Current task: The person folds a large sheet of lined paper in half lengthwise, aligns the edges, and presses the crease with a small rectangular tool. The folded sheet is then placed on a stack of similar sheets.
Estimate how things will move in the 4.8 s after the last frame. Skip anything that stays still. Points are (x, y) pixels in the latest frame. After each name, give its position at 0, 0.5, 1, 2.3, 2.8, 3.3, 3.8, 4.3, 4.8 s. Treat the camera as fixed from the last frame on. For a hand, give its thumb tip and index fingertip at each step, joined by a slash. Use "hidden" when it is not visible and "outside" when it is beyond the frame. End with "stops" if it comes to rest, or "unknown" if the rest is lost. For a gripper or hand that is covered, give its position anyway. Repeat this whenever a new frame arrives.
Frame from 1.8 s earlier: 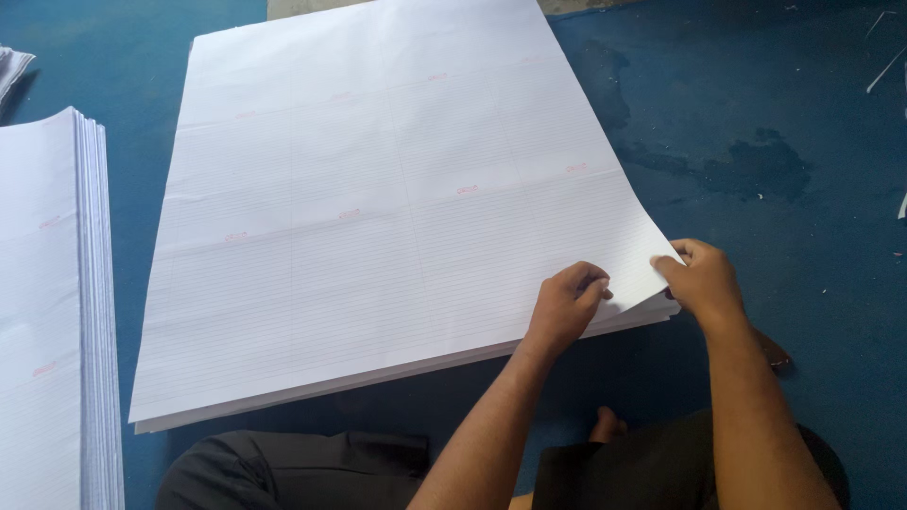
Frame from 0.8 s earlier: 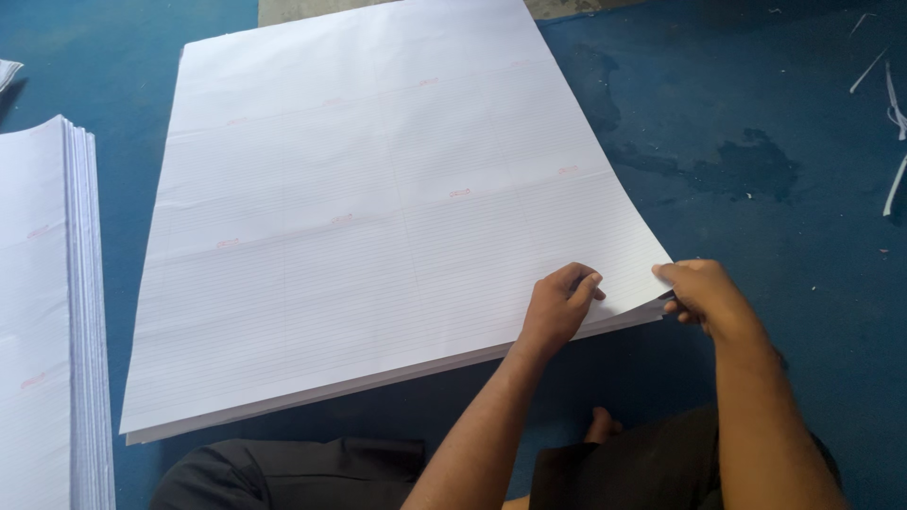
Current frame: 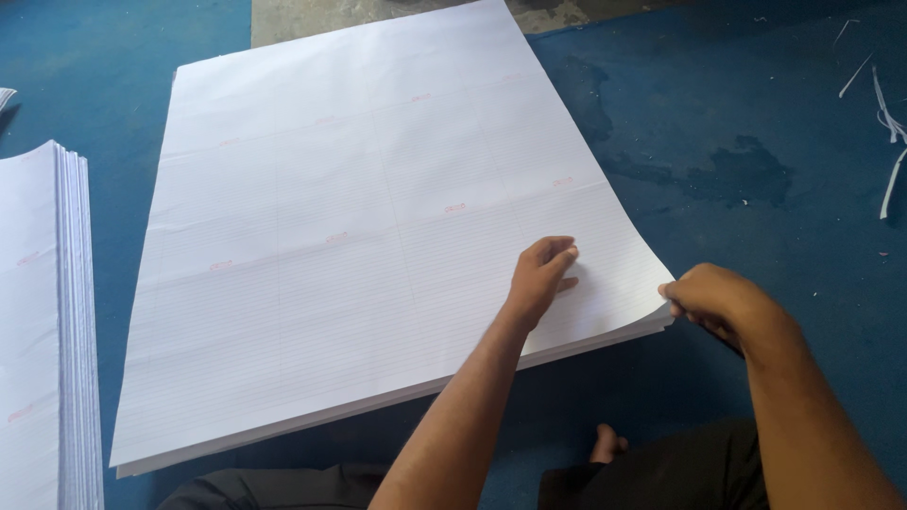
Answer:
left hand: (574, 249)/(573, 242) (554, 212)/(552, 218) (524, 190)/(527, 200) (501, 153)/(524, 165) (548, 146)/(528, 160) (558, 152)/(531, 158) (557, 153)/(531, 158) (559, 175)/(520, 135) (564, 152)/(561, 160)
right hand: (667, 287)/(681, 317) (582, 299)/(605, 316) (613, 328)/(638, 340) (627, 328)/(661, 341) (626, 326)/(656, 339) stops

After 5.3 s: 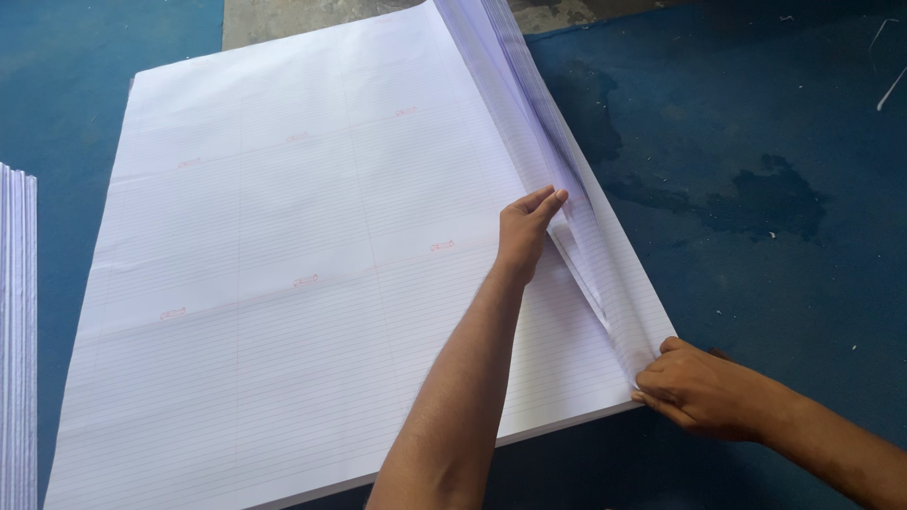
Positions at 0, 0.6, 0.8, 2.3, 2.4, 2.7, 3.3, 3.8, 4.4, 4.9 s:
left hand: (564, 191)/(554, 191) (558, 196)/(556, 193) (558, 198)/(551, 194) (573, 192)/(560, 191) (572, 192)/(560, 192) (570, 195)/(558, 192) (565, 201)/(563, 200) (564, 198)/(564, 206) (565, 199)/(564, 210) (561, 200)/(558, 216)

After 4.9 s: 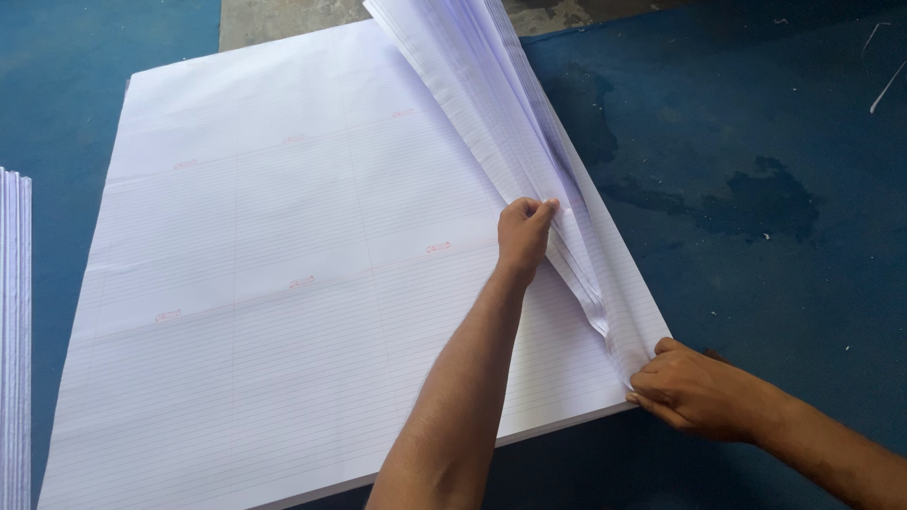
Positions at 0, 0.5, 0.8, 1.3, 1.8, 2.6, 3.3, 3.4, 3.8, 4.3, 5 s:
left hand: (554, 201)/(552, 217) (547, 212)/(535, 206) (545, 209)/(555, 188) (571, 190)/(557, 195) (569, 193)/(554, 196) (556, 202)/(558, 206) (556, 201)/(557, 208) (555, 200)/(557, 211) (553, 200)/(556, 215) (551, 205)/(544, 214) (566, 188)/(557, 203)

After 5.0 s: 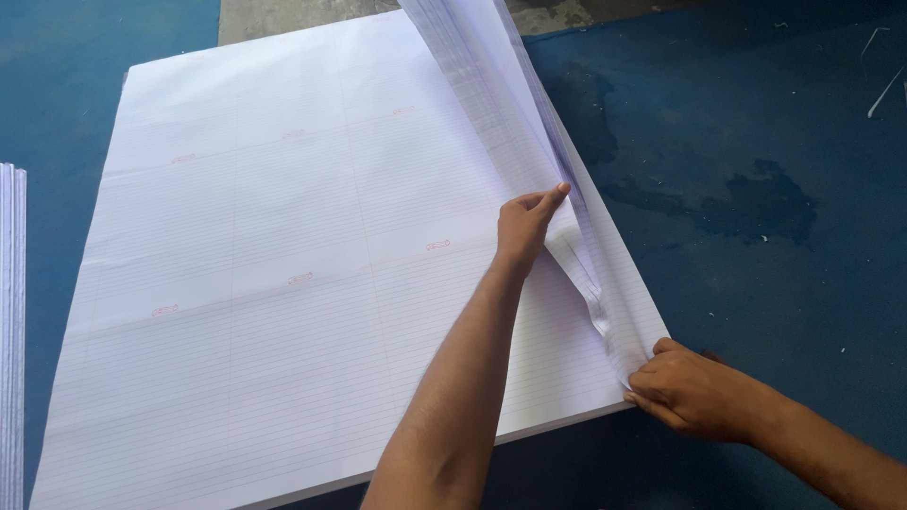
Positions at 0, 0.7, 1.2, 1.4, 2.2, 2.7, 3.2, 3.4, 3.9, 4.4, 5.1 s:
bunch of large lined paper sheets: (343, 254) (344, 253) (344, 254) (345, 254) (347, 251) (359, 252) (354, 245) (366, 246) (369, 252) (375, 242) (380, 246)
left hand: (567, 188)/(557, 203) (549, 200)/(556, 212) (541, 199)/(550, 214) (538, 197)/(547, 212) (549, 183)/(505, 168) (558, 191)/(512, 181) (597, 256)/(586, 239) (574, 277)/(563, 260) (611, 364)/(618, 372) (573, 400)/(595, 406) (321, 414)/(336, 405)
right hand: (628, 404)/(654, 416) (626, 404)/(652, 413) (611, 388)/(662, 377) (566, 319)/(613, 271) (567, 304)/(607, 255) (619, 288)/(628, 284) (627, 303)/(636, 279) (632, 313)/(643, 281) (649, 327)/(659, 297) (665, 309)/(668, 294) (668, 321)/(675, 304)

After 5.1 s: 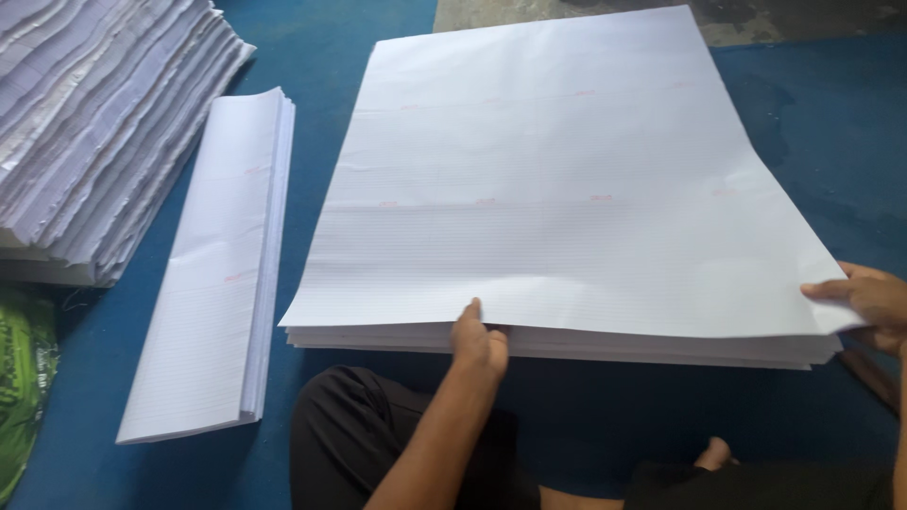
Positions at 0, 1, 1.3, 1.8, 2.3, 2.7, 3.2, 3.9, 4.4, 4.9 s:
left hand: (473, 303)/(478, 308) (300, 298)/(303, 287) (286, 294)/(293, 285) (305, 287)/(302, 278) (313, 281)/(306, 278) (313, 294)/(307, 282) (317, 296)/(301, 277) stops
right hand: (803, 288)/(812, 280) (780, 308)/(792, 311) (773, 309)/(784, 326) (778, 288)/(791, 317) (782, 289)/(790, 302) (789, 295)/(799, 304) (795, 290)/(804, 296) (793, 292)/(805, 299) (795, 289)/(805, 296) (795, 286)/(809, 291)

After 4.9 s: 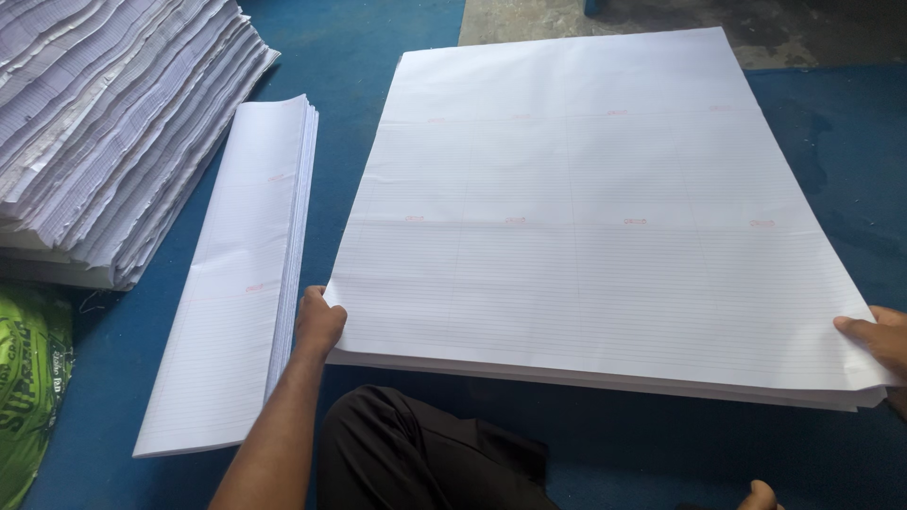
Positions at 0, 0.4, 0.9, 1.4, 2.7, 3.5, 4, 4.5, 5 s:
bunch of large lined paper sheets: (574, 217) (574, 219) (576, 216) (576, 217) (577, 227) (585, 241) (585, 244) (584, 245) (587, 254)
left hand: (338, 314)/(320, 291) (340, 314)/(321, 292) (340, 312)/(321, 289) (340, 312)/(319, 290) (363, 217)/(350, 217) (394, 150)/(383, 155) (399, 135)/(380, 130) (420, 104)/(401, 104) (424, 109)/(417, 106)
right hand: (841, 320)/(854, 325) (837, 325)/(848, 332) (845, 323)/(858, 330) (843, 323)/(848, 328) (797, 236)/(817, 237) (767, 134)/(784, 145) (761, 111)/(772, 120) (740, 85)/(767, 88) (719, 97)/(736, 97)

